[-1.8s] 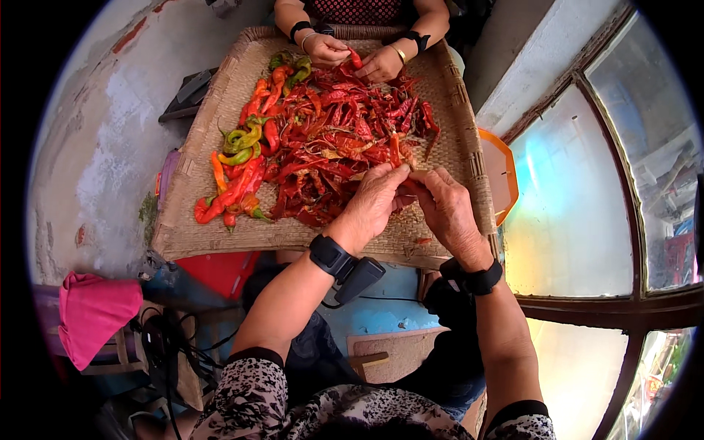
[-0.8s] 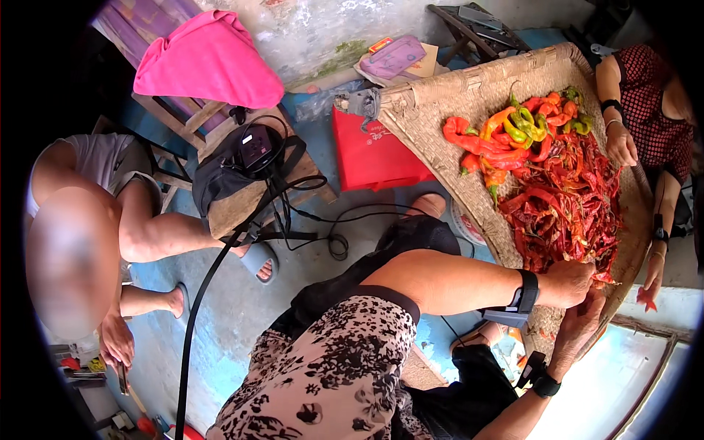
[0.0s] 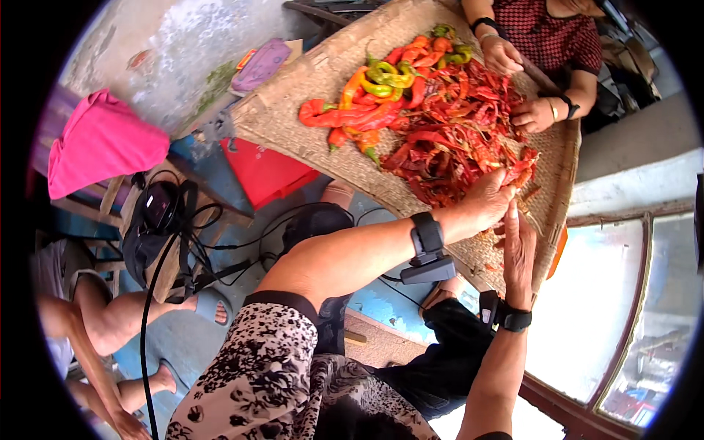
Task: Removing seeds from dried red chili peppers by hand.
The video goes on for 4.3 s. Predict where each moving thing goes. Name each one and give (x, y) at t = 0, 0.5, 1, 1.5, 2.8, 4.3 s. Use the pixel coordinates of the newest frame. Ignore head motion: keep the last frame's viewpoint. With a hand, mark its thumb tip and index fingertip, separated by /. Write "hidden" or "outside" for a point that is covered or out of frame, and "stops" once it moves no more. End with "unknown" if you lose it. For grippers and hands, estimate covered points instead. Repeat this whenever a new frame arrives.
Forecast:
long orange-red dried chili: (520, 169) (545, 215) hidden hidden hidden hidden
left hand: (509, 189)/(515, 185) (512, 215)/(504, 224) (464, 186)/(465, 178) (486, 172)/(477, 169) (461, 194)/(464, 188) (489, 192)/(492, 184)
right hand: (514, 208)/(500, 215) (540, 210)/(536, 213) (505, 205)/(509, 193) (520, 210)/(523, 209) (507, 216)/(506, 214) (536, 232)/(544, 222)

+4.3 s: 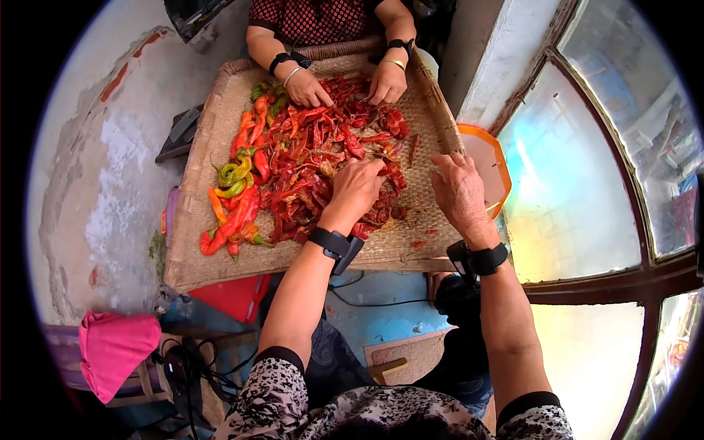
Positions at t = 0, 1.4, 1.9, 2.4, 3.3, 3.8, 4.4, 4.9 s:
large wrinkled red dried chili: hidden (387, 159) (406, 157) (446, 144) hidden hidden hidden hidden
left hand: (376, 181)/(374, 173) (394, 179)/(392, 170) (395, 190)/(395, 163) (386, 179)/(385, 167) (364, 175)/(363, 160) (387, 183)/(381, 180) (367, 172)/(367, 170) (352, 172)/(352, 170)
right hand: (437, 177)/(437, 163) (404, 179)/(406, 176) (403, 167)/(403, 172) (460, 138)/(455, 139) (401, 167)/(400, 159) (397, 173)/(403, 164) (424, 183)/(428, 179) (451, 147)/(448, 155)

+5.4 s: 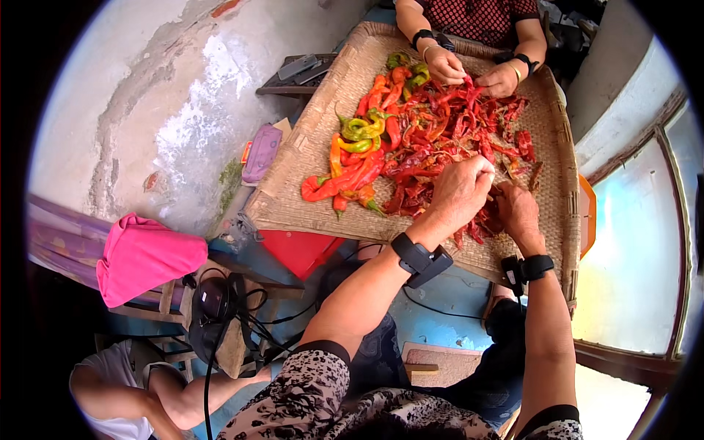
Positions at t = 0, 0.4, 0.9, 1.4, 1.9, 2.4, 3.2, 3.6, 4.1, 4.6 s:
pale yellow dried chili: hidden hidden hidden hidden hidden hidden hidden (484, 188) (504, 180) (489, 161)
left hand: (491, 175)/(488, 172) (487, 171)/(484, 172) (511, 179)/(500, 178) (509, 195)/(504, 198) (508, 192)/(505, 194) (506, 195)/(504, 195) (469, 150)/(466, 150) (477, 162)/(472, 163) (487, 185)/(481, 187) (503, 183)/(502, 189)
right hand: (501, 198)/(500, 191) (517, 187)/(520, 185) (522, 179)/(509, 177) (538, 174)/(531, 167) (525, 172)/(514, 167) (520, 172)/(511, 168) (581, 171)/(570, 169) (495, 203)/(498, 185) (525, 195)/(523, 200) (521, 189)/(509, 199)

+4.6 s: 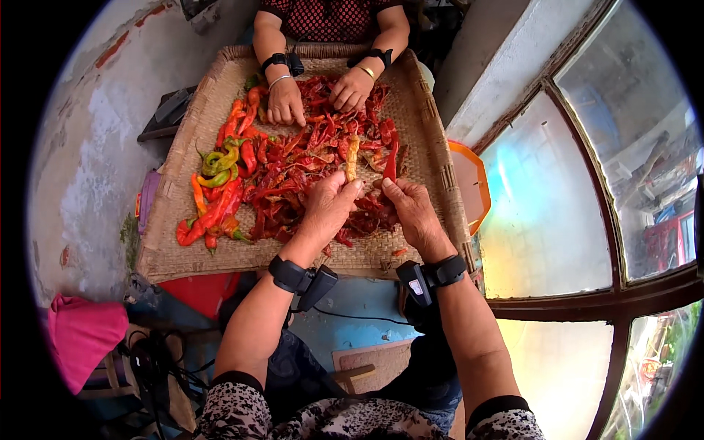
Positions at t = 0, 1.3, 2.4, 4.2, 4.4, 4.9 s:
pale yellow dried chili: (352, 158) (369, 161) stops
left hand: (360, 179)/(364, 184) (339, 186)/(339, 185) (316, 162)/(318, 161) (345, 181)/(344, 179) (349, 194)/(349, 191) (341, 187)/(340, 184)
right hand: (383, 179)/(374, 192) (396, 178)/(396, 175) (365, 187)/(364, 185) (391, 195)/(391, 190) (376, 217)/(376, 207) (390, 184)/(394, 189)

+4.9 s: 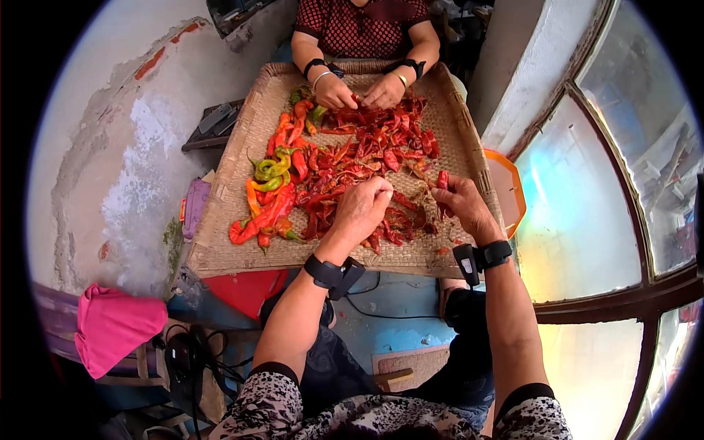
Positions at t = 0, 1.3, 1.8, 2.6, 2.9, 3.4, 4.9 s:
short red dried chili: (442, 183) (420, 188) hidden hidden hidden hidden hidden
thin dark dried chili: hidden hidden (419, 232) (419, 232) (412, 229) (456, 183) hidden
left hand: (392, 194)/(390, 192) (411, 196)/(407, 195) (391, 191)/(391, 185) (385, 188)/(384, 184) (376, 191)/(376, 189) (382, 179)/(380, 177) (372, 205)/(372, 197)
right hand: (435, 192)/(439, 197) (424, 192)/(424, 195) (474, 166)/(465, 168) (497, 170)/(505, 156) (423, 230)/(415, 214) (471, 185)/(473, 178) (411, 190)/(416, 173)

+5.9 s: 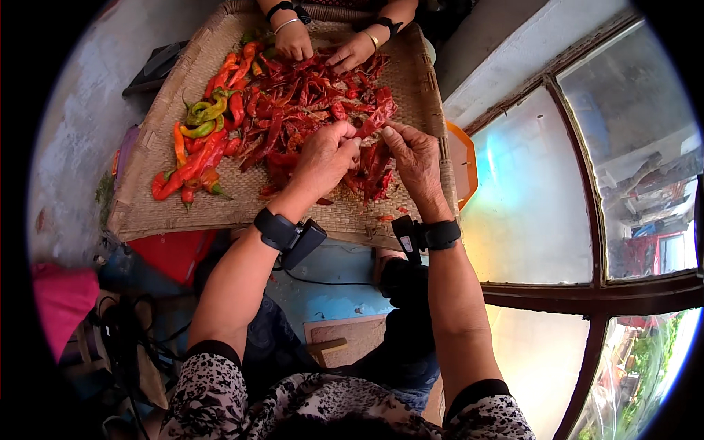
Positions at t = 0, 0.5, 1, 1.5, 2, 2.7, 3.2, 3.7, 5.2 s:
broad dark red dried chili: (377, 119) (379, 138) (347, 118) (394, 116) hidden hidden hidden hidden hidden
small red dried chili piece: hidden hidden hidden hidden hidden (359, 146) (364, 167) (369, 161) hidden
left hand: (359, 141)/(359, 142) (366, 154)/(369, 157) (348, 140)/(355, 133) (351, 143)/(350, 142) (330, 123)/(334, 126) (357, 156)/(356, 143) (366, 176)/(361, 163) (368, 154)/(361, 152) (355, 151)/(356, 150)
right hand: (388, 128)/(384, 126) (416, 116)/(400, 114) (374, 122)/(364, 135) (390, 124)/(384, 130) (368, 156)/(381, 147) (365, 153)/(364, 162) (372, 165)/(373, 172) (354, 173)/(367, 171) (342, 182)/(349, 171)

